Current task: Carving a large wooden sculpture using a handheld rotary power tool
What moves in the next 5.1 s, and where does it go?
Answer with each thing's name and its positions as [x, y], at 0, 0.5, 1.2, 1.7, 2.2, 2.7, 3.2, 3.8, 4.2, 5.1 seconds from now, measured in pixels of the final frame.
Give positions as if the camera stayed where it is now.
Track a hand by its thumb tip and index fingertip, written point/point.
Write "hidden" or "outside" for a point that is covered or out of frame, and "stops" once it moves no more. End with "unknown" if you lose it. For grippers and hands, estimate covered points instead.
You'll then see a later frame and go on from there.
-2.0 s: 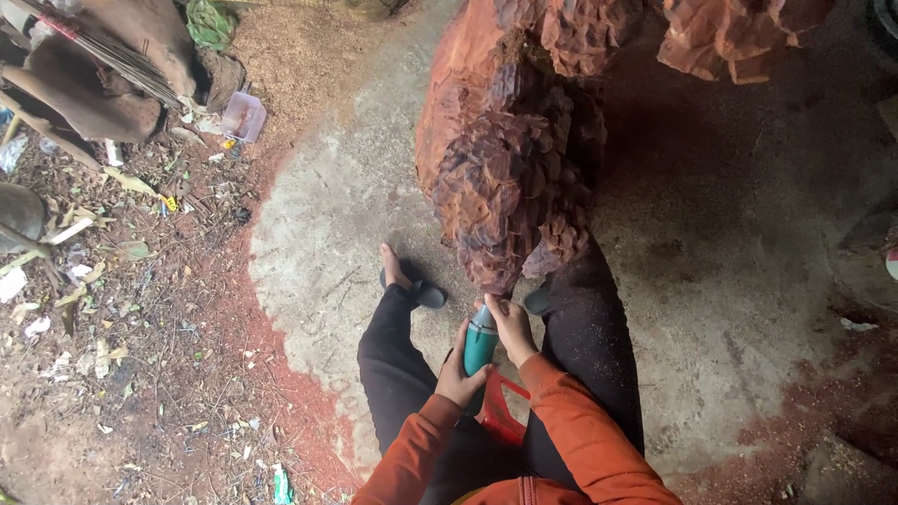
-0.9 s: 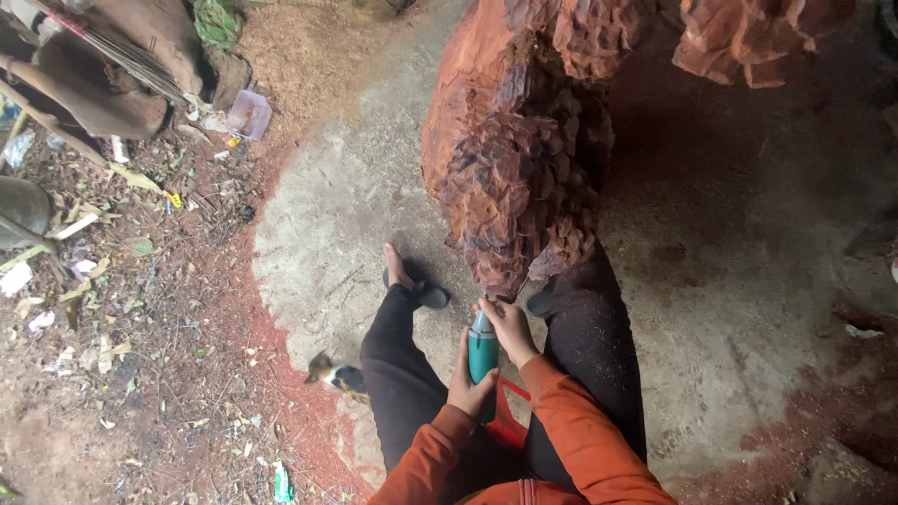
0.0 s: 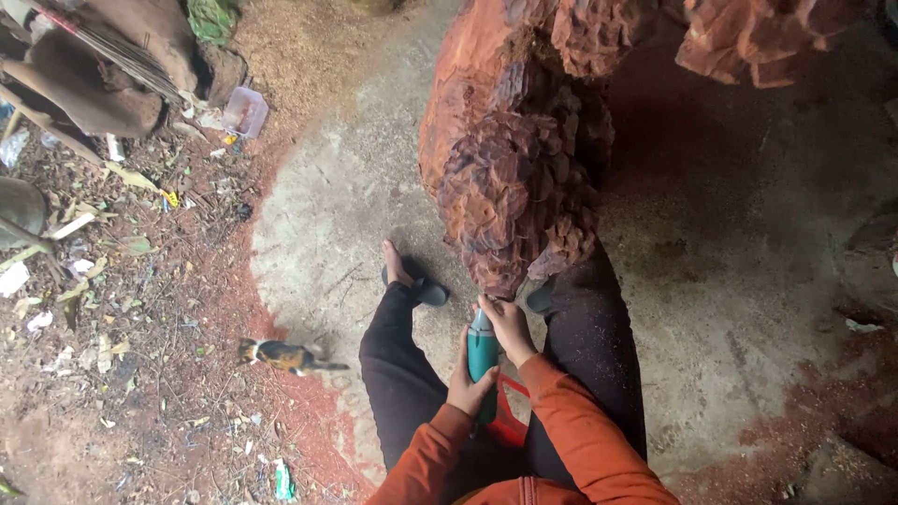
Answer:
teal rotary carving tool: [483, 349] [485, 348] [491, 350] [481, 348] [446, 322] [448, 314] [450, 317] [460, 324] [471, 331] [479, 337]
left hand: [498, 366]/[468, 325] [504, 364]/[469, 320] [505, 367]/[476, 324] [497, 364]/[466, 322] [452, 352]/[446, 299] [448, 343]/[446, 291] [448, 347]/[447, 292] [460, 357]/[451, 300] [476, 364]/[459, 309] [490, 367]/[465, 314]
right hand: [481, 297]/[473, 308] [479, 292]/[479, 311] [492, 297]/[482, 308] [474, 297]/[475, 313] [458, 285]/[459, 295] [462, 277]/[464, 284] [463, 276]/[466, 288] [469, 281]/[475, 297] [472, 287]/[479, 303] [480, 290]/[485, 305]

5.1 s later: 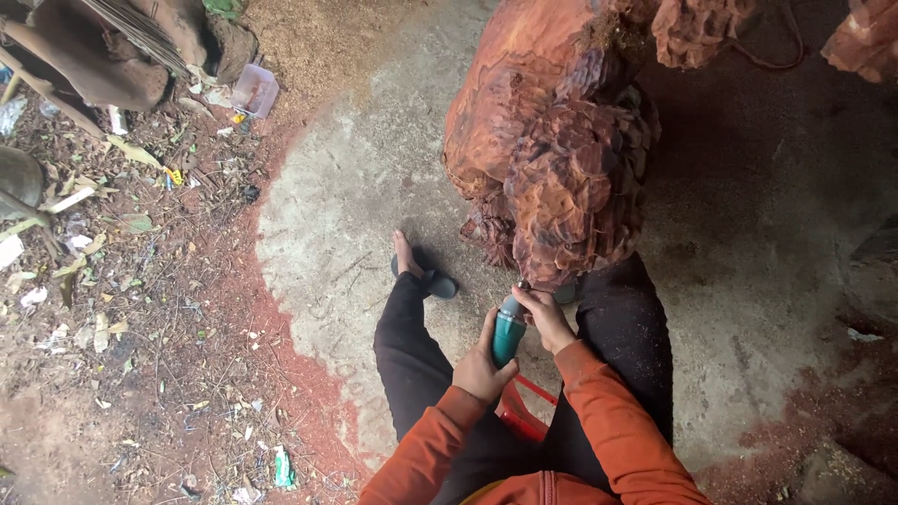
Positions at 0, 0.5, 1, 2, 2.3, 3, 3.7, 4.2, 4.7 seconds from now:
teal rotary carving tool: [508, 332] [494, 336] [492, 327] [492, 332] [492, 326] [487, 318] [482, 318] [469, 303] [475, 304]
left hand: [520, 363]/[495, 308] [502, 366]/[486, 311] [494, 357]/[485, 300] [498, 359]/[483, 306] [497, 356]/[484, 304] [490, 347]/[480, 294] [485, 347]/[476, 293] [463, 331]/[470, 278] [470, 332]/[473, 283]
right hand: [510, 285]/[514, 300] [503, 290]/[508, 308] [504, 283]/[509, 295] [503, 292]/[507, 310] [499, 285]/[500, 302] [500, 279]/[497, 284] [500, 277]/[498, 283] [496, 269]/[490, 275] [494, 270]/[490, 273]

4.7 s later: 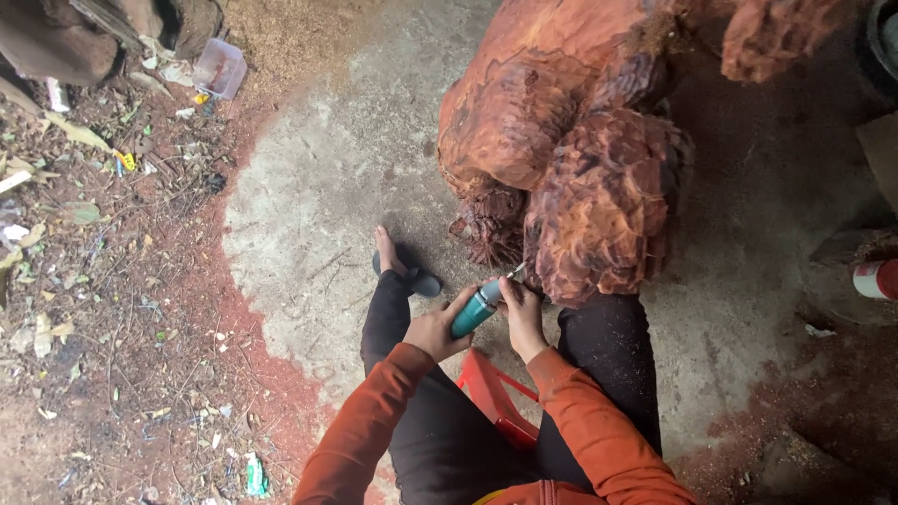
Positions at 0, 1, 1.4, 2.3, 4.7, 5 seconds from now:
teal rotary carving tool: [476, 310] [495, 302] [499, 309] [494, 292] [476, 280] [494, 288]
left hand: [470, 339]/[473, 287] [495, 336]/[496, 274] [508, 343]/[497, 280] [498, 330]/[501, 263] [492, 317]/[489, 266] [501, 322]/[494, 263]
right hand: [497, 275]/[491, 277] [520, 263]/[518, 261] [525, 264]/[521, 262] [535, 262]/[530, 264] [498, 271]/[494, 256] [509, 258]/[508, 255]

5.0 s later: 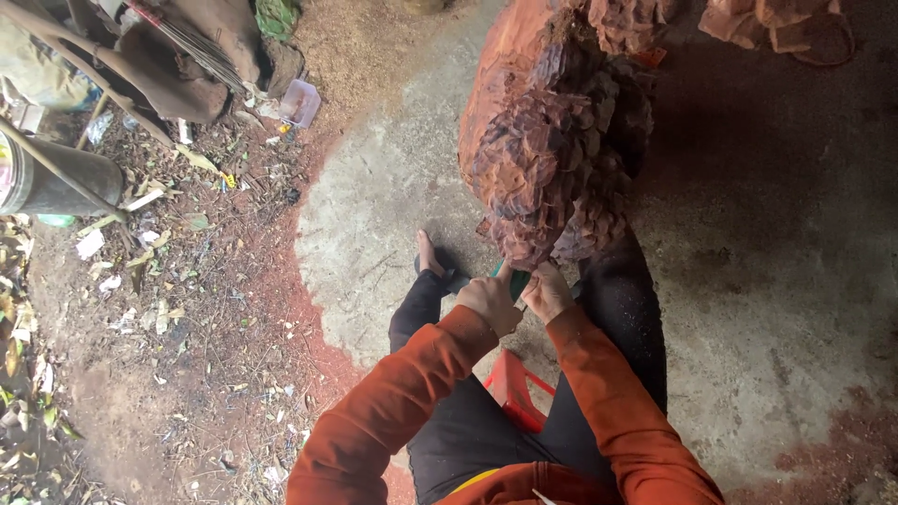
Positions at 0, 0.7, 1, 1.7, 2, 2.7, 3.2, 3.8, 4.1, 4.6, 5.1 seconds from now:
teal rotary carving tool: [512, 282] [489, 295] [487, 299] [491, 299] [493, 292] [494, 302] [488, 300] [485, 304] [486, 301] [488, 294] [484, 284]
left hand: [513, 311]/[507, 256] [490, 323]/[491, 268] [492, 324]/[487, 265] [499, 320]/[490, 263] [497, 317]/[493, 262] [500, 329]/[491, 272] [491, 326]/[487, 271] [493, 332]/[481, 277] [489, 327]/[484, 270] [498, 322]/[490, 264] [486, 310]/[488, 248]
right hand: [531, 255]/[530, 253] [508, 262]/[506, 265] [509, 262]/[507, 265] [509, 265]/[507, 269] [512, 268]/[510, 271] [514, 271]/[512, 276] [511, 268]/[511, 270] [503, 267]/[504, 269] [508, 268]/[510, 263] stops

